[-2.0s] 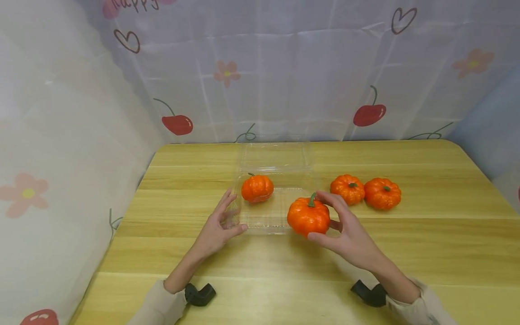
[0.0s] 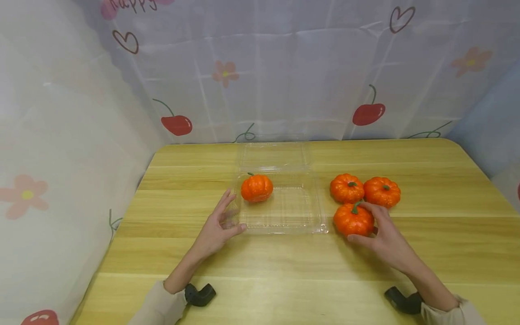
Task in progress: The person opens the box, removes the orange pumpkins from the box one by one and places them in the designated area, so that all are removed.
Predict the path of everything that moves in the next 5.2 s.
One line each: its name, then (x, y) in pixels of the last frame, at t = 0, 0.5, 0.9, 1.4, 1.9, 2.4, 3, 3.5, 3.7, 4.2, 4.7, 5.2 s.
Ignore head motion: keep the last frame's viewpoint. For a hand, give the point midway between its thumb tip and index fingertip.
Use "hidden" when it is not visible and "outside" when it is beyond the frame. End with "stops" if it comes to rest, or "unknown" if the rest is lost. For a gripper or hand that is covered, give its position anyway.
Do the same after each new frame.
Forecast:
small orange pumpkin: (257, 188) (257, 188) (257, 188) (257, 188) (257, 188) (257, 188) (257, 188) (257, 188) (257, 188) (259, 194) (259, 199) (259, 200)
right hand: (355, 219) (356, 220) (356, 220) (357, 220) (360, 217) (338, 212) (290, 201) (262, 190) (256, 187) (256, 188) (258, 195) (257, 197)

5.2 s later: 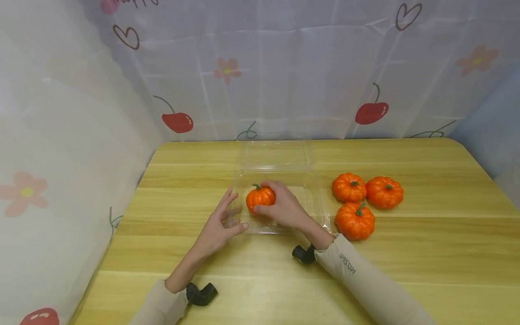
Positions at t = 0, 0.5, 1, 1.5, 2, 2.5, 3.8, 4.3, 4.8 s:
small orange pumpkin: (261, 200) (261, 201) (262, 199) (268, 209) (281, 219) (299, 227) (382, 228) (396, 222) (399, 223)
right hand: (259, 196) (258, 196) (260, 196) (266, 206) (278, 217) (298, 225) (379, 225) (396, 217) (401, 219)

